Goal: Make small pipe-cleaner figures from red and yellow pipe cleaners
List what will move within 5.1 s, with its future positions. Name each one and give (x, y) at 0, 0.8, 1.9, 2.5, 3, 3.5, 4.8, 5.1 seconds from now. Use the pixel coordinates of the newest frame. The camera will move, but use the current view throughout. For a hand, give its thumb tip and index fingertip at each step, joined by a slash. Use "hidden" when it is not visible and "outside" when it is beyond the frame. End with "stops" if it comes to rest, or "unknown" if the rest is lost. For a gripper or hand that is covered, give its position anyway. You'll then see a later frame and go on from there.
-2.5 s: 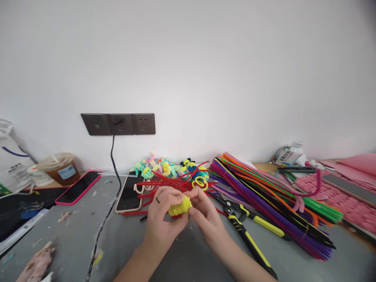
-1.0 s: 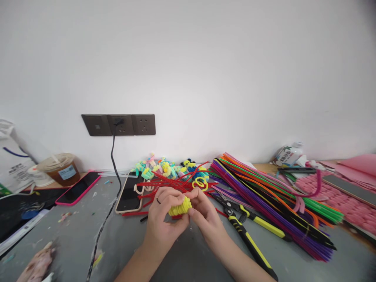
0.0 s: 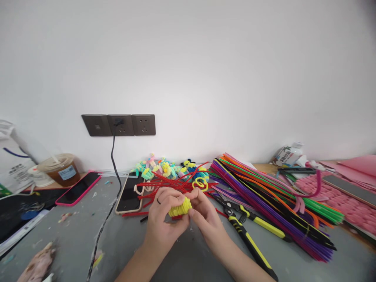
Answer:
bundle of multicolored pipe cleaners: (270, 201) (270, 201) (270, 201) (274, 193) (267, 191) (269, 193) (262, 193) (261, 194)
left hand: (182, 207)/(185, 207) (183, 208)/(186, 207) (180, 204)/(178, 202) (183, 206)/(182, 204) stops
right hand: (189, 208)/(188, 202) (190, 208)/(188, 203) (224, 170)/(217, 174) (245, 185)/(233, 185) (243, 183)/(243, 185) (246, 188)/(241, 178) (267, 202)/(269, 202) (267, 202)/(266, 203)

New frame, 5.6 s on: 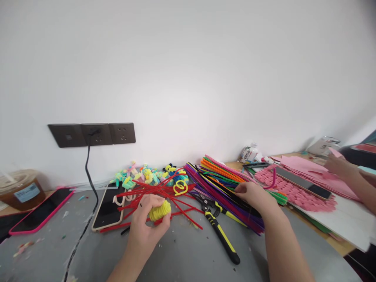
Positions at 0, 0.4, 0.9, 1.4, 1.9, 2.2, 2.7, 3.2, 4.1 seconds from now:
yellow pipe-cleaner coil: (160, 210) (160, 210) (161, 211) (161, 211) (161, 211) (161, 211) (161, 211) (162, 211) (178, 242)
black and yellow wire cutters: (218, 220) (218, 220) (218, 220) (218, 220) (218, 220) (218, 220) (218, 220) (218, 220) (224, 227)
mint green pipe cleaner: hidden hidden hidden hidden (227, 167) (240, 160) (295, 158) (196, 174) (193, 185)
left hand: (164, 211)/(162, 209) (164, 211)/(162, 209) (165, 211)/(162, 209) (164, 211)/(163, 210) (164, 210)/(163, 210) (164, 211)/(163, 209) (164, 211)/(163, 209) (164, 212)/(164, 210) (183, 255)/(181, 244)

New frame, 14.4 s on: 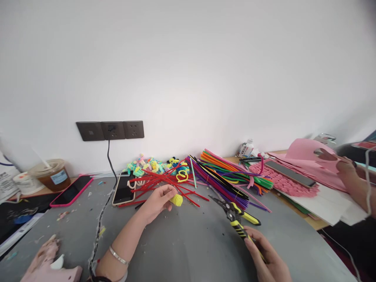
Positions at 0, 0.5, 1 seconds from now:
yellow pipe-cleaner coil: (177, 200) (177, 188) (179, 197)
black and yellow wire cutters: (239, 219) (246, 220) (255, 221)
left hand: (178, 190)/(177, 195) (176, 190)/(176, 190) (180, 205)/(177, 194)

